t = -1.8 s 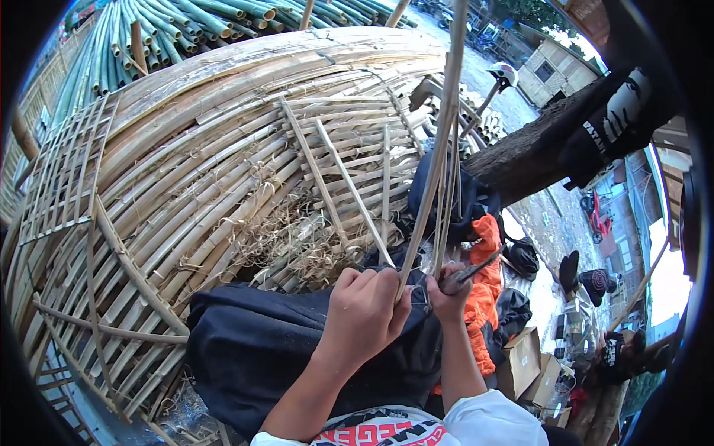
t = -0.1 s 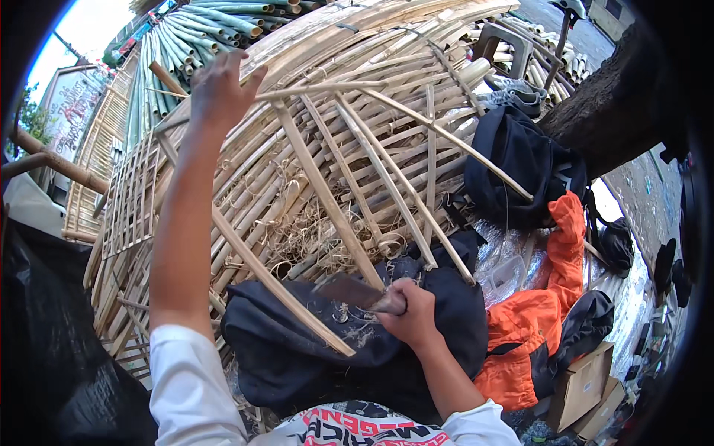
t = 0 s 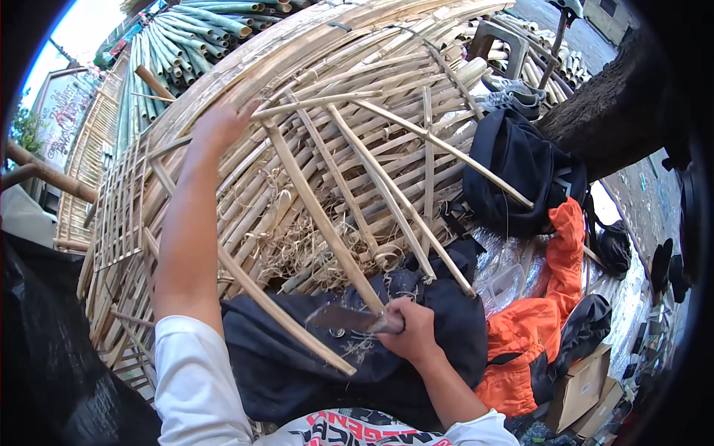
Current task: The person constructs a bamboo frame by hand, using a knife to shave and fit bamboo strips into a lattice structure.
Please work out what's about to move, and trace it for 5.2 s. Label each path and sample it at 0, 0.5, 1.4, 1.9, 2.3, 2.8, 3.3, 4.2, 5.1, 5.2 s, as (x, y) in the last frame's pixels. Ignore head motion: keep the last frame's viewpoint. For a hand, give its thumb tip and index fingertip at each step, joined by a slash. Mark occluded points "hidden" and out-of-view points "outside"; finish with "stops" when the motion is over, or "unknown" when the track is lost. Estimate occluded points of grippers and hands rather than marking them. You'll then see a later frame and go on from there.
bamboo frame with crossbar and slats: (307, 190) (323, 157) (280, 410) (254, 383) (263, 302) (234, 172) (233, 131) (202, 162) (92, 422) (90, 421)
metal-handled knife: (359, 321) (501, 280) (553, 349) (498, 317) hidden hidden hidden hidden hidden hidden
pale bamboo strip: (387, 195) (387, 195) (387, 195) (387, 195) (387, 195) (391, 179) (406, 153) (295, 95) (300, 101) (300, 114)
left hand: (258, 100)/(235, 115) (260, 51)/(223, 84) (225, 423)/(143, 402) (199, 392)/(133, 375) (157, 314)/(111, 318) (130, 121)/(102, 168) (161, 55)/(128, 105) unknown
right hand: (376, 324)/(390, 310) (453, 309)/(461, 302) (529, 350)/(529, 351) (487, 347)/(495, 348) (440, 341)/(450, 318) (374, 185)/(384, 167) (400, 146)/(402, 141) (297, 97)/(296, 74) (291, 147)/(283, 132) (289, 151)/(281, 133)

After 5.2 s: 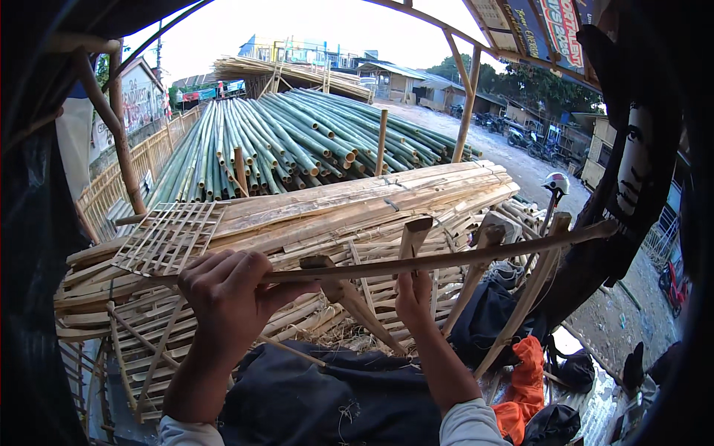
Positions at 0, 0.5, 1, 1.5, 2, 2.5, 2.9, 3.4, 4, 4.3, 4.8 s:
bamboo frame with crossbar and slats: (363, 295) (355, 303) (355, 301) (368, 263) (359, 291) (364, 302) (354, 312) (350, 315) (351, 319) stops
pale bamboo strip: (409, 256) (404, 267) (403, 269) (415, 256) (400, 274) (394, 279) (382, 290) (374, 293) stops
left hand: (319, 286)/(257, 287) (316, 293)/(256, 283) (320, 286)/(266, 281) (340, 200)/(306, 212) (344, 229)/(314, 233) (346, 242)/(323, 246) (338, 254)/(316, 256) (337, 255)/(326, 249) (353, 252)/(344, 250) stops
right hand: (399, 269)/(392, 262) (392, 279)/(385, 270) (394, 280)/(388, 273) (411, 251)/(409, 258) (398, 272)/(397, 279) (391, 278)/(391, 285) (380, 292)/(381, 299) (370, 298)/(376, 293) stops

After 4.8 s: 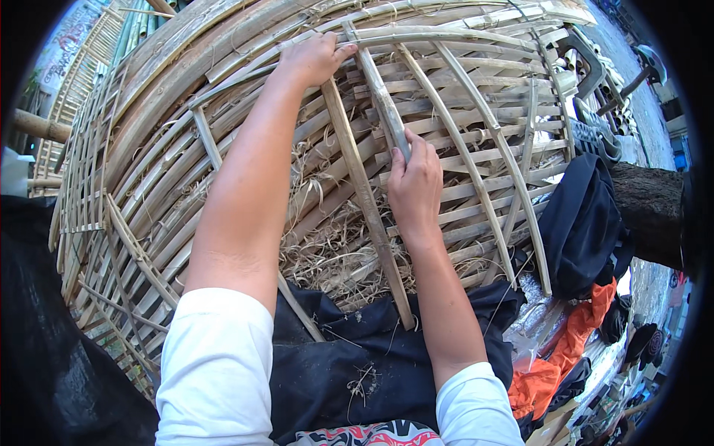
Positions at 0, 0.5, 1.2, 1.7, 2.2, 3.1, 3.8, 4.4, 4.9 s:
bamboo frame with crossbar and slats: (363, 187) (362, 190) (365, 190) (351, 196) (331, 195) (316, 190) (364, 195) (377, 192) (367, 189)
metal-handled knife: hidden hidden hidden hidden hidden hidden hidden (579, 287) (434, 76)
pale bamboo strip: (406, 158) (405, 158) (406, 161) (430, 190) (374, 181) (357, 178) (417, 190) (427, 173) (418, 166)
left hand: (354, 46)/(328, 45) (354, 48)/(329, 45) (371, 46)/(330, 58) (361, 63)/(321, 54) (346, 59)/(307, 32) (332, 54)/(301, 23) (379, 72)/(329, 37) (389, 80)/(336, 44) (382, 91)/(331, 45)
right hand: (398, 151)/(408, 132) (398, 151)/(408, 133) (392, 163)/(410, 135) (442, 217)/(468, 183) (494, 390)/(503, 389) (543, 325)/(550, 318) (469, 405)/(461, 402) (557, 327)/(568, 315) (456, 105)/(476, 120)

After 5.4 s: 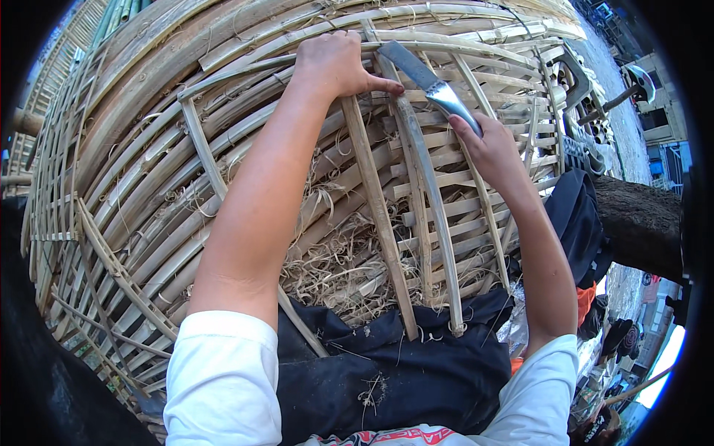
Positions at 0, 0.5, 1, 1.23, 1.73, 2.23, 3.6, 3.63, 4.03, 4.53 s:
bamboo frame with crossbar and slats: (375, 198) (375, 198) (380, 200) (380, 200) (376, 199) (375, 200) (366, 183) (366, 184) (365, 178) (364, 176)
metal-handled knife: (435, 88) (429, 94) (424, 93) (421, 92) (417, 91) (417, 94) (400, 77) (400, 79) (392, 81) (391, 82)
pale bamboo strip: (426, 173) (429, 176) (433, 179) (431, 179) (432, 180) (433, 183) (402, 143) (401, 145) (434, 170) (434, 170)
left hand: (398, 96)/(343, 49) (398, 96)/(344, 54) (396, 95)/(344, 45) (393, 89)/(342, 44) (388, 101)/(342, 43) (391, 98)/(343, 42) (293, 57)/(301, 23) (286, 66)/(295, 32) (281, 81)/(291, 47) (282, 81)/(292, 46)
right hand: (452, 116)/(467, 137) (442, 113)/(454, 145) (432, 109)/(445, 144) (430, 109)/(442, 139) (426, 109)/(438, 141) (421, 130)/(439, 134) (397, 117)/(405, 111) (396, 117)/(407, 109) (382, 121)/(411, 88) (381, 122)/(409, 90)

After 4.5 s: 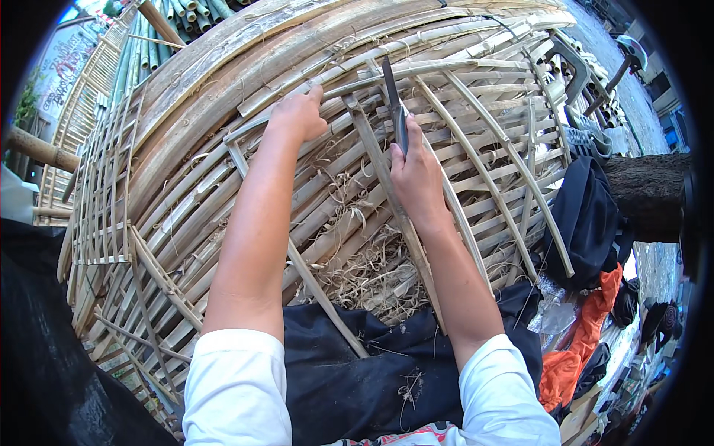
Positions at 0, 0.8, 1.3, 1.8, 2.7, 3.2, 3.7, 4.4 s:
bamboo frame with crossbar and slats: (388, 195) (395, 200) (390, 198) (389, 198) (409, 203) (413, 202) (398, 203) (401, 206)
metal-handled knife: (397, 111) (439, 105) (439, 82) (434, 82) (386, 126) (389, 125) (380, 121) (367, 120)
right hand: (395, 146)/(413, 115) (455, 141)/(464, 124) (454, 100)/(464, 85) (449, 95)/(464, 85) (373, 151)/(392, 137) (364, 163)/(387, 145) (355, 152)/(381, 129) (348, 148)/(369, 130)

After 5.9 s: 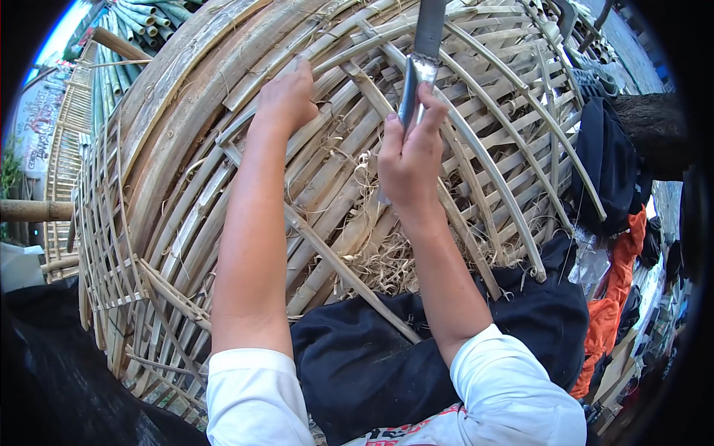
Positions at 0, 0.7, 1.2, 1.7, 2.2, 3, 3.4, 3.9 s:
bamboo frame with crossbar and slats: (441, 187) (436, 185) (433, 184) (430, 182) (439, 176) (414, 155) stops
metal-handled knife: (419, 76) (378, 102) (380, 94) (379, 150) (388, 78) (423, 99) (396, 93) (400, 94)
right hand: (393, 115)/(416, 87) (372, 132)/(386, 106) (375, 129)/(389, 104) (375, 190)/(390, 156) (369, 109)/(385, 84) (414, 132)/(435, 109) (396, 119)/(409, 97) (400, 127)/(418, 100)

